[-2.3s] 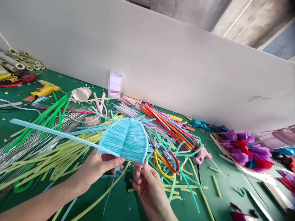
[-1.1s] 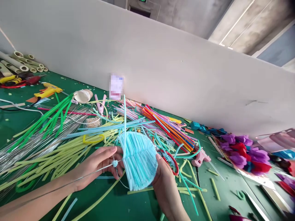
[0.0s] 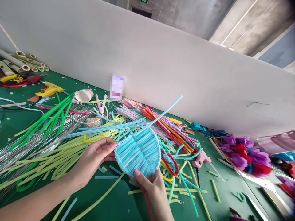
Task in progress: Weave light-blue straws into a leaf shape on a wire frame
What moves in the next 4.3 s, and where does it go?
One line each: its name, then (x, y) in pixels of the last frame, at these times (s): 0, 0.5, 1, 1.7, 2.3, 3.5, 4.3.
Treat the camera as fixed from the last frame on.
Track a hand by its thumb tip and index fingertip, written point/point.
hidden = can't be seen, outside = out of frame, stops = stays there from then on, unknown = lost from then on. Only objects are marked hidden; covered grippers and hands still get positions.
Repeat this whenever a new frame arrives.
light-blue woven leaf on wire frame: (139, 153) (132, 178) (117, 194) (115, 201) (116, 201) (116, 172) (122, 178)
left hand: (117, 144)/(116, 148) (120, 149)/(118, 154) (123, 155)/(120, 160) (126, 162)/(122, 168) (126, 161)/(119, 167) (117, 144)/(116, 145) unknown
right hand: (139, 168)/(143, 154) (149, 169)/(145, 161) (153, 161)/(139, 164) (136, 170)/(139, 180) (137, 168)/(138, 175) (172, 162)/(175, 154) (171, 158)/(172, 148)

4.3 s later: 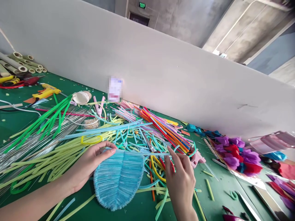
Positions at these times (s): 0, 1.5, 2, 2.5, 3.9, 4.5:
light-blue woven leaf on wire frame: (118, 178) (118, 191) (117, 191) (117, 181) (112, 200) (114, 201)
right hand: (166, 158)/(167, 148) (140, 168)/(136, 162) (145, 166)/(139, 157) (161, 158)/(157, 150) (135, 172)/(132, 171) (133, 173)/(133, 179)

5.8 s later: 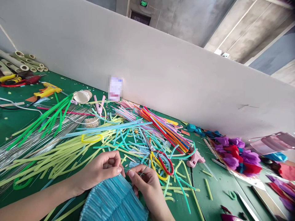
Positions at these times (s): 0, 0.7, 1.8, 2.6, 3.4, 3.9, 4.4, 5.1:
light-blue woven leaf on wire frame: (113, 201) (114, 186) (134, 135) (133, 135) (132, 135) (130, 137) (131, 140) (130, 142)
left hand: (124, 168)/(116, 169) (116, 148)/(118, 153) (142, 122)/(136, 123) (140, 129)/(132, 129) (139, 130)/(135, 129) (139, 127)/(134, 129) (136, 126)/(132, 126) (138, 130)/(134, 130)
right hand: (130, 170)/(130, 177) (139, 169)/(137, 174) (156, 123)/(152, 125) (153, 129)/(149, 128) (154, 128)/(149, 129) (153, 127)/(147, 127) (176, 123)/(172, 122) (152, 123)/(143, 125)

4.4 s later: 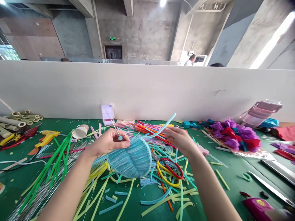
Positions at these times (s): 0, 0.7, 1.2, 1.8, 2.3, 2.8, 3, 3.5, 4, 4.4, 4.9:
light-blue woven leaf on wire frame: (131, 158) (130, 161) (130, 161) (135, 155) (132, 156) (130, 155) (131, 151) (125, 177) (121, 179) stops
scissors with red and yellow handles: (165, 166) (165, 166) (165, 166) (165, 166) (165, 166) (165, 166) (165, 166) (160, 162) (170, 159) (163, 169) (160, 174)
left hand: (131, 145)/(128, 146) (134, 147)/(131, 148) (134, 147)/(132, 147) (136, 143)/(135, 140) (134, 139)/(132, 139) (133, 138)/(131, 135) (130, 140)/(131, 138) (118, 170)/(116, 160) (114, 172)/(112, 164) (114, 171)/(113, 163) (115, 170)/(114, 162)
right hand: (164, 129)/(162, 129) (143, 138)/(138, 141) (140, 137)/(140, 143) (144, 132)/(146, 140) (145, 130)/(144, 140) (144, 132)/(146, 140) (147, 131)/(148, 140) (172, 172)/(164, 161) (167, 160)/(169, 152) (156, 174)/(162, 158) (147, 192)/(160, 160)

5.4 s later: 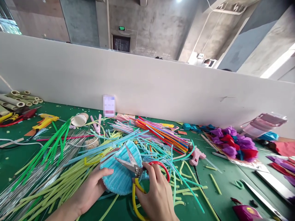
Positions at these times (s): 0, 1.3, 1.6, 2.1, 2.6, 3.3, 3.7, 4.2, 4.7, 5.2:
light-blue woven leaf on wire frame: (121, 169) (128, 184) (127, 183) (127, 183) (126, 186) (125, 195) (126, 202) (117, 198) (121, 187) (120, 176)
scissors with red and yellow handles: (140, 173) (155, 165) (154, 165) (151, 165) (149, 166) (157, 162) (161, 167) stops
left hand: (113, 167)/(115, 153) (118, 180)/(123, 163) (117, 179)/(122, 162) (117, 180)/(122, 162) (116, 179)/(122, 163) (121, 174)/(124, 168) (123, 180)/(126, 175) (121, 168)/(120, 160) (119, 166)/(122, 158) (113, 166)/(116, 161)
right hand: (140, 179)/(143, 163) (153, 169)/(153, 157) (153, 169)/(153, 157) (152, 170)/(152, 158) (152, 170)/(150, 161) (161, 164)/(158, 159) (145, 165)/(143, 173) (139, 168)/(140, 177) (146, 166)/(146, 174) (156, 159)/(149, 163)

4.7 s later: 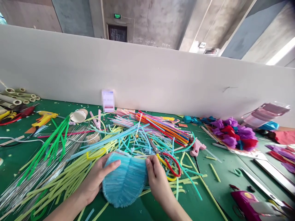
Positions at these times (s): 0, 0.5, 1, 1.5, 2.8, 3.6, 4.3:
light-blue woven leaf on wire frame: (124, 179) (122, 168) (118, 193) (117, 197) (117, 199) (118, 201) (118, 166)
left hand: (121, 160)/(123, 152) (115, 160)/(118, 155) (121, 174)/(122, 164) (120, 179)/(123, 165) (121, 182)/(124, 168) (122, 184)/(127, 171) (115, 153)/(115, 148)
right hand: (147, 158)/(147, 166) (158, 151)/(150, 156) (147, 161)/(143, 167) (143, 189)/(143, 182) (143, 180)/(144, 169) (144, 170)/(144, 170) (145, 164)/(145, 170)

